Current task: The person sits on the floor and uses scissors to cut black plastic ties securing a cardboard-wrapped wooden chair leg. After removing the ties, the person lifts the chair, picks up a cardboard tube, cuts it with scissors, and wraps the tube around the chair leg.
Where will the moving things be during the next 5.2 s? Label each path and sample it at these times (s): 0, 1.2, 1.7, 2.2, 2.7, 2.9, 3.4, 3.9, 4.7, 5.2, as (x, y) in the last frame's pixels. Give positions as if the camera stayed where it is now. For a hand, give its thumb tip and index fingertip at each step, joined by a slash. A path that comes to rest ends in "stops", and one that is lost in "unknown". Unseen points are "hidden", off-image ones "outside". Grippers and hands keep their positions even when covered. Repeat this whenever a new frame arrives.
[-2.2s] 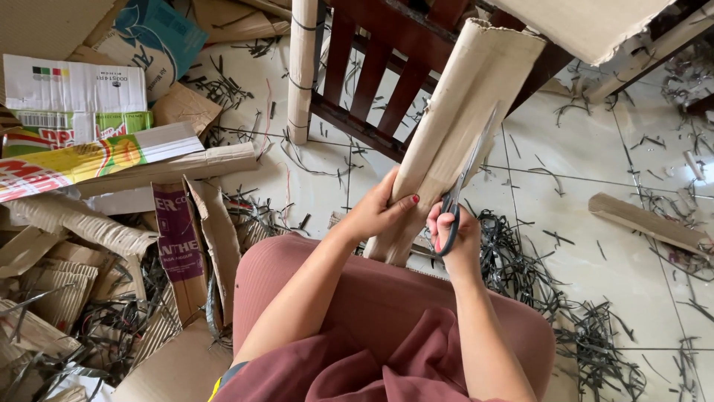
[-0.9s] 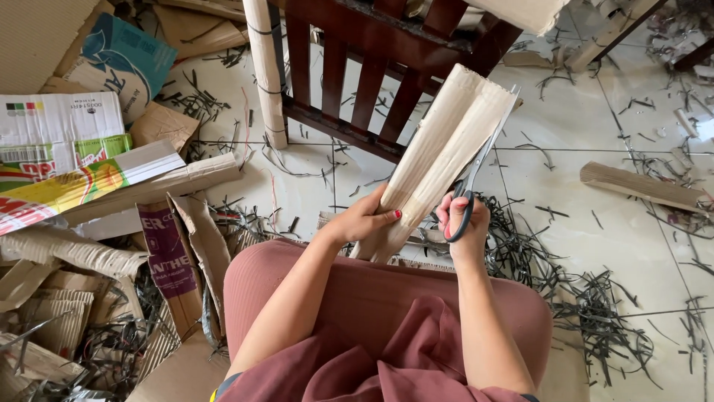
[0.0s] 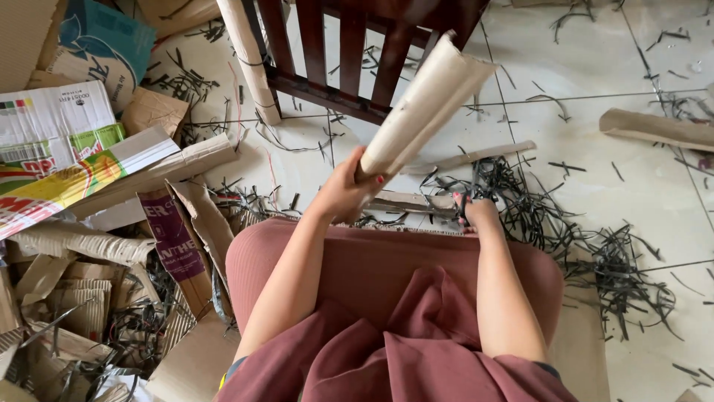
curved brown cardboard sleeve: (418, 117) (392, 101) (410, 104) (420, 113) (431, 124) (436, 133) (438, 138) (434, 147) (453, 91) (434, 93)
scissors with black and red handles: (466, 199) (413, 196) (418, 196) (423, 192) (439, 175) (447, 170) (462, 161) (485, 151) (431, 194) (431, 194)
left hand: (385, 184)/(386, 159) (384, 164)/(383, 149) (394, 169)/(394, 145) (398, 174)/(397, 150) (402, 181)/(403, 159) (401, 187)/(403, 164) (403, 194)/(406, 168) (399, 198)/(402, 172) (426, 150)/(421, 124) (405, 142)/(398, 110)
right hand: (456, 196)/(459, 217) (399, 236)/(404, 212) (401, 207)/(407, 197) (405, 205)/(409, 187) (418, 193)/(425, 176) (428, 181)/(423, 178) (455, 176)/(451, 182) (469, 165)/(457, 183) (417, 148)/(432, 136) (422, 127)/(440, 106)

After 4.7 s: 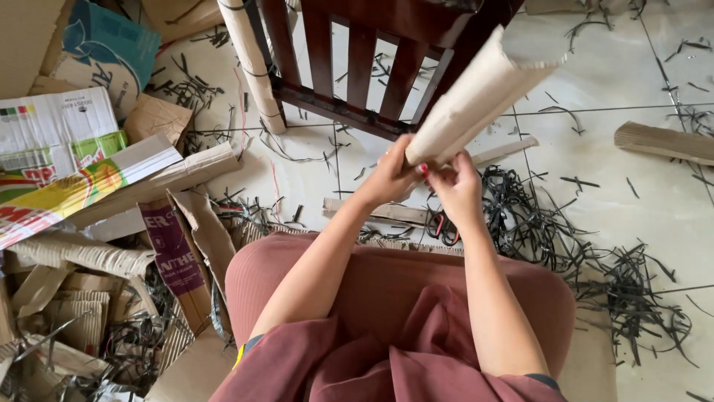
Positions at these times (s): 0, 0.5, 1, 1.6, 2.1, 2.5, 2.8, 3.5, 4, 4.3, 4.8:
curved brown cardboard sleeve: (463, 109) (437, 100) (437, 98) (424, 88) (422, 87) (435, 90) (438, 91) (421, 100) (405, 100) (397, 100) (408, 92)
left hand: (433, 170)/(428, 142) (411, 158)/(405, 126) (401, 143)/(406, 121) (406, 136)/(400, 124) (418, 169)/(417, 116) (418, 160)/(420, 109) (416, 141)/(416, 111) (408, 140)/(392, 121) (404, 133)/(388, 125) (388, 126)/(377, 131) (411, 136)/(408, 103)
right hand: (424, 168)/(440, 155) (429, 143)/(448, 122) (429, 136)/(434, 120) (433, 135)/(444, 129) (426, 138)/(440, 122) (422, 135)/(438, 115) (415, 145)/(433, 116) (417, 144)/(433, 130) (416, 128)/(433, 113) (413, 127)/(436, 118) (413, 123)/(426, 120)

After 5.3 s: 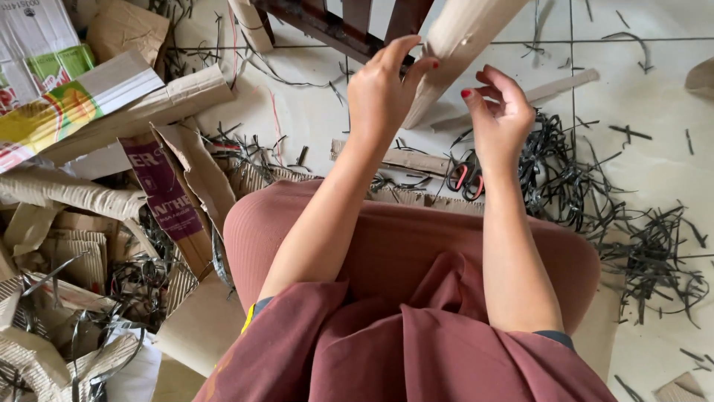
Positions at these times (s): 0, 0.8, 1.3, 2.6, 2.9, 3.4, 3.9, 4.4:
curved brown cardboard sleeve: (457, 45) (457, 45) (457, 45) (457, 45) (457, 45) (457, 45) (457, 45) (474, 21)
scissors with black and red handles: (469, 168) (486, 151) (483, 150) (477, 166) stops
thin black plastic tie: hidden hidden hidden (492, 116) (493, 111) (481, 126) (541, 96) (617, 26)
left hand: (434, 60)/(415, 43) (412, 179)/(405, 162) (414, 176)/(409, 164) (466, 154)/(482, 147) (463, 138)/(473, 126) (475, 124)/(474, 116) (448, 81)/(449, 76) (474, 64)/(445, 9)
right hand: (467, 92)/(486, 68) (451, 173)/(451, 184) (454, 173)/(447, 175) (480, 131)/(479, 124) (475, 136)/(476, 134) (496, 135)/(492, 134) (560, 90)/(560, 92) (652, 42)/(656, 42)

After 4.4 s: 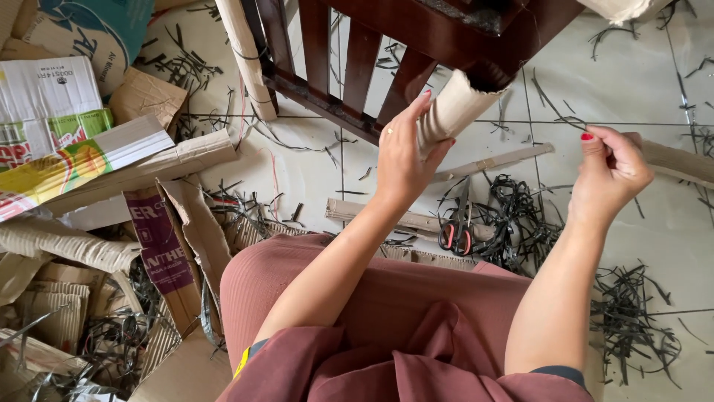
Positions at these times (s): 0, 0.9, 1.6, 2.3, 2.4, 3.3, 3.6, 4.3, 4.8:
curved brown cardboard sleeve: (450, 115) (467, 178) (459, 163) (454, 161) (458, 169) (470, 173) (471, 178) (460, 174) (450, 164)
thin black plastic tie: (560, 117) (524, 82) (456, 97) (453, 93) (454, 93) (496, 76) (486, 63) (503, 79) (519, 87)
left hand: (450, 141)/(426, 99) (448, 195)/(445, 161) (442, 187)/(429, 143) (445, 190)/(426, 136) (445, 192)/(430, 138) (447, 194)/(442, 144) (441, 198)/(442, 145) (445, 198)/(433, 136) (443, 192)/(430, 132)
right hand: (587, 131)/(590, 131) (533, 93)/(533, 98) (498, 96)/(502, 85) (494, 89)/(486, 87) (503, 89)/(488, 83) (503, 75)/(499, 80) (474, 83)/(482, 81) (481, 108)/(483, 90) (449, 82)/(452, 77)

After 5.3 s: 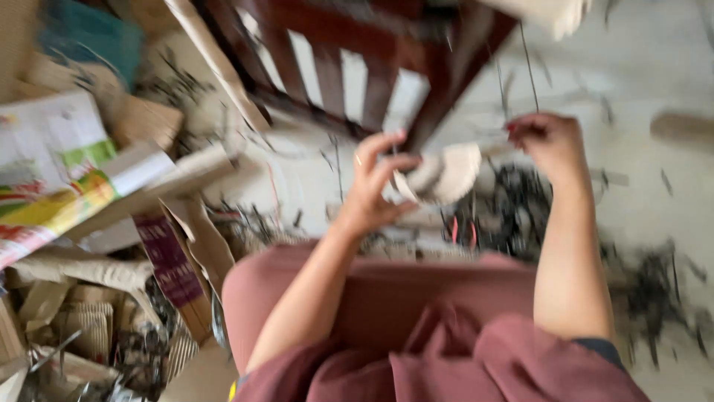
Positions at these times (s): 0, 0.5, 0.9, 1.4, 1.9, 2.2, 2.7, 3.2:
curved brown cardboard sleeve: (435, 175) (442, 188) (441, 187) (422, 135) (410, 141) stops
black plastic tie strip: hidden hidden (478, 152) (519, 167) (454, 169) (463, 182) (463, 182) hidden
left hand: (420, 205)/(415, 162) (442, 201)/(427, 168) (440, 203)/(426, 166) (415, 163)/(377, 115) (414, 167)/(361, 119) (408, 178)/(361, 125) (394, 180)/(358, 123) (423, 192)/(421, 187)
right hand: (518, 134)/(508, 128) (461, 194)/(461, 195) (474, 192)/(472, 194) (525, 179)/(522, 177) (485, 190)/(478, 194) (410, 213)/(416, 200) (380, 216)/(383, 216) (430, 202)/(428, 196)

